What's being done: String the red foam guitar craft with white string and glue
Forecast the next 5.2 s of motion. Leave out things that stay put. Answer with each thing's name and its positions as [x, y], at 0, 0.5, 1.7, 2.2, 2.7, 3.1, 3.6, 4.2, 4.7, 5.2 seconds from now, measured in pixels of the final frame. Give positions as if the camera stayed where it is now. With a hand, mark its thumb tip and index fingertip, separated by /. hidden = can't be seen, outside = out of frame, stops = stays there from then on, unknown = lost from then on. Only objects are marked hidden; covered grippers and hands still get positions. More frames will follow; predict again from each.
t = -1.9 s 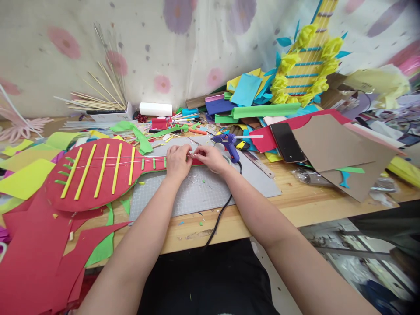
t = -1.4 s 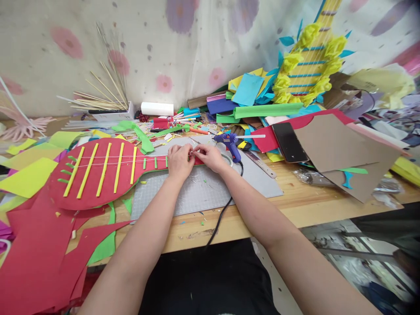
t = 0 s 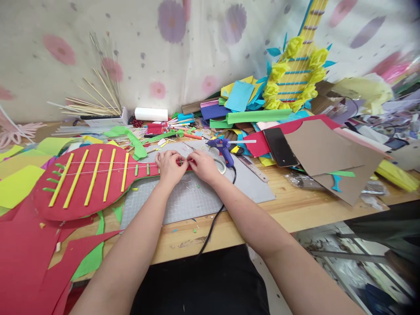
left hand: [185, 161]/[184, 162] [184, 161]/[184, 163] [184, 160]/[184, 165] [183, 160]/[184, 164] [184, 160]/[184, 164] [184, 160]/[184, 163] [184, 159]/[184, 161] [186, 160]/[185, 162] [183, 158]/[182, 160] [182, 156]/[181, 153]
right hand: [190, 161]/[186, 162] [189, 162]/[186, 161] [188, 163]/[188, 163] [191, 164]/[189, 161] [196, 157]/[193, 155] [210, 153]/[204, 151] [190, 161]/[189, 157] [193, 158]/[193, 161] [194, 156]/[194, 160] [190, 152]/[193, 162]

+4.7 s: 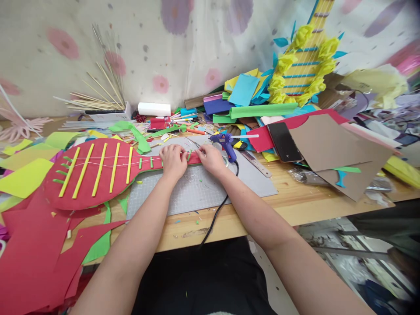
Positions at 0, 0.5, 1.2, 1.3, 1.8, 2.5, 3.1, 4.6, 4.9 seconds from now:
left hand: [186, 153]/[185, 154] [184, 151]/[183, 147] [184, 156]/[184, 146] [184, 156]/[185, 147] [196, 161]/[191, 147] [190, 153]/[188, 156] [185, 149]/[184, 155] [182, 164]/[191, 148] [184, 163]/[191, 148]
right hand: [197, 150]/[197, 154] [193, 146]/[195, 156] [195, 152]/[200, 156] [196, 153]/[200, 155] [195, 152]/[205, 156] [197, 148]/[207, 155] [193, 150]/[203, 158] [196, 148]/[201, 154] [202, 152]/[197, 148]

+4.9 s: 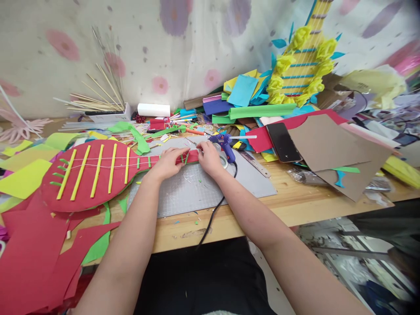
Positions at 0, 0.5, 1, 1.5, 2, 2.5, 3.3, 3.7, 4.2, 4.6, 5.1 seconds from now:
left hand: [184, 164]/[190, 149] [191, 167]/[193, 151] [192, 166]/[190, 138] [192, 162]/[191, 139] [192, 160]/[191, 136] [192, 163]/[195, 140] [195, 171]/[198, 151] [195, 167]/[196, 149] [187, 157]/[186, 158] [185, 151]/[186, 148] [187, 154]/[187, 153]
right hand: [202, 152]/[196, 149] [201, 156]/[196, 151] [196, 152]/[197, 153] [194, 155]/[197, 161] [190, 153]/[189, 155] [191, 155]/[195, 159] [197, 171]/[200, 171] [196, 163]/[200, 162] [197, 155]/[206, 158] [198, 149]/[209, 154] [198, 150]/[209, 157]

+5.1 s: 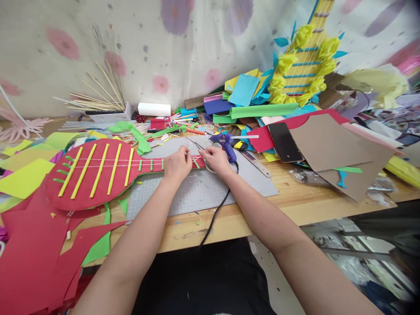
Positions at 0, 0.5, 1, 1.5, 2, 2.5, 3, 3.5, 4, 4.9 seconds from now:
left hand: [188, 154]/[187, 152] [189, 154]/[186, 146] [186, 155]/[185, 146] [200, 165]/[193, 149] [197, 164]/[193, 149] [184, 158]/[183, 159] [184, 154]/[180, 149] [183, 155]/[183, 148] [181, 154]/[181, 141] [183, 152]/[182, 155]
right hand: [199, 150]/[210, 157] [197, 153]/[209, 158] [200, 154]/[201, 162] [198, 148]/[206, 158] [201, 148]/[208, 156] [198, 152]/[203, 156] [195, 151]/[198, 153] [183, 153]/[181, 155] [187, 145]/[182, 147] [190, 158]/[186, 150]

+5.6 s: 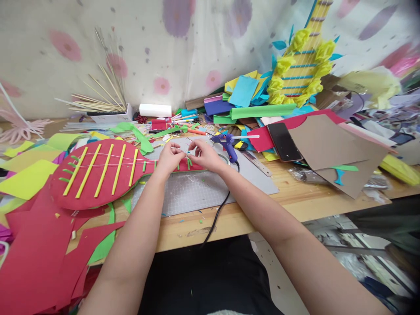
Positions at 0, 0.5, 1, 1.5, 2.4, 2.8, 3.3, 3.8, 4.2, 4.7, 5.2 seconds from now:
left hand: [185, 154]/[179, 147] [184, 154]/[179, 147] [183, 153]/[179, 147] [186, 153]/[182, 148] [184, 158]/[184, 151] [182, 155]/[182, 149] [179, 155]/[180, 151] [179, 157]/[180, 151] [177, 156]/[178, 150] stops
right hand: [189, 157]/[189, 152] [190, 158]/[191, 156] [201, 149]/[204, 150] [187, 157]/[188, 155] [199, 151]/[203, 152] [199, 149]/[206, 153] [192, 155]/[199, 160] [194, 155]/[199, 159] stops

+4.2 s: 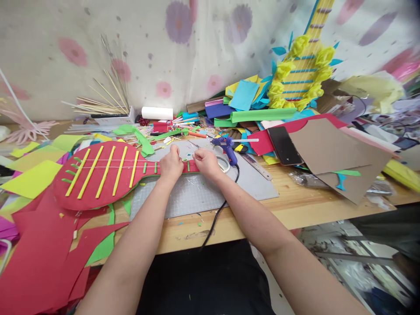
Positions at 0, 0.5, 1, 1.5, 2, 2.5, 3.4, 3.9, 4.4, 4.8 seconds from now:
left hand: [178, 159]/[179, 153] [176, 158]/[176, 152] [175, 157]/[175, 151] [180, 157]/[179, 148] [185, 169]/[188, 156] [191, 164]/[194, 151] [192, 164]/[195, 152] [192, 163]/[193, 150] stops
right hand: [194, 157]/[199, 163] [196, 158]/[201, 163] [197, 157]/[200, 163] [192, 154]/[202, 161] [195, 155]/[201, 160] [197, 152]/[200, 159] [203, 150]/[204, 154] [205, 148]/[208, 143] [205, 150]/[207, 147] [203, 150]/[206, 147]

